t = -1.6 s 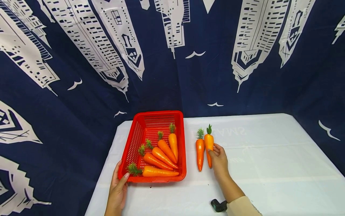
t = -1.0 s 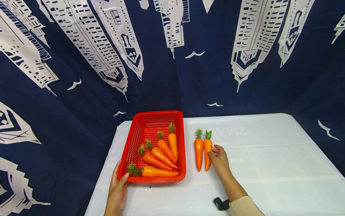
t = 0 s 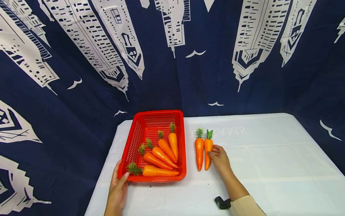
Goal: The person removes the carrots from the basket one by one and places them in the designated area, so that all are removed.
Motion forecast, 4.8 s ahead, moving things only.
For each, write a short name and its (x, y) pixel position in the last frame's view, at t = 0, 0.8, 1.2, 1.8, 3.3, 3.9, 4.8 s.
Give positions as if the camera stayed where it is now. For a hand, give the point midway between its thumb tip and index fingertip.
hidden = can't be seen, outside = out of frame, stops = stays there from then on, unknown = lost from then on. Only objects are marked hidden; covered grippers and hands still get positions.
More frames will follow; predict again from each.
orange carrot with broad leaves: (208, 151) (210, 152) (212, 153) (215, 153) stops
right hand: (215, 149) (218, 148) (218, 146) (208, 146) (178, 155) (167, 157) (160, 159)

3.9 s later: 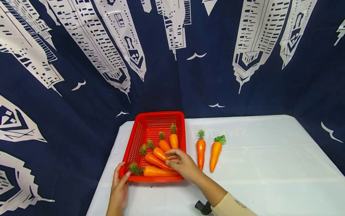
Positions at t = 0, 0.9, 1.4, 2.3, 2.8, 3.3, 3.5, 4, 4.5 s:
right hand: (168, 158) (161, 159) (157, 161) (155, 164) (154, 169) stops

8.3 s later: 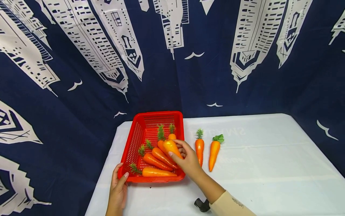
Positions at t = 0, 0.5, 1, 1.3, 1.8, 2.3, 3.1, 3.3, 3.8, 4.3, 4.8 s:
orange carrot with feathery top: (173, 149) (178, 150) (185, 150) (188, 151) (196, 153) (205, 152) (218, 153) (219, 154) (220, 153) (211, 150) (211, 150)
right hand: (174, 147) (180, 148) (186, 147) (190, 148) (198, 150) (209, 148) (223, 148) (224, 148) (226, 147) (223, 148) (220, 149)

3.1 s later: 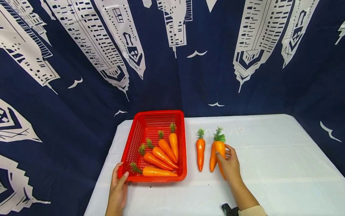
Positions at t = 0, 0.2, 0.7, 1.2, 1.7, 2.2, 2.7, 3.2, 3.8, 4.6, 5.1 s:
orange carrot with feathery top: (220, 154) (222, 154) (222, 154) (213, 151) stops
right hand: (225, 148) (226, 149) (227, 148) (225, 148) (222, 149) (222, 149) (222, 148) (214, 147) (204, 151) (190, 155) (178, 160)

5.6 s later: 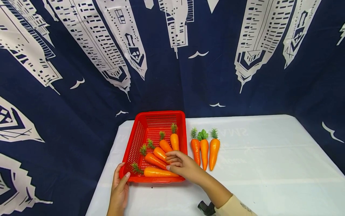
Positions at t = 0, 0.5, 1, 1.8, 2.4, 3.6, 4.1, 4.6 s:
right hand: (169, 160) (161, 162) (155, 167) (155, 170) (155, 171) (155, 174) (155, 172) (155, 169)

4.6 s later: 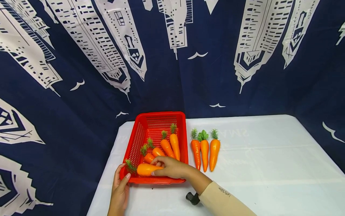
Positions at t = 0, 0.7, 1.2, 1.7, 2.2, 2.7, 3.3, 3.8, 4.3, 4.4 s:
orange carrot with feathery top: (150, 170) (152, 163) (155, 158) (161, 149) (170, 142) (181, 137) (196, 137) (207, 140) (216, 143) (217, 144)
right hand: (155, 170) (156, 163) (159, 157) (165, 148) (174, 142) (187, 138) (201, 138) (212, 140) (221, 144) (222, 145)

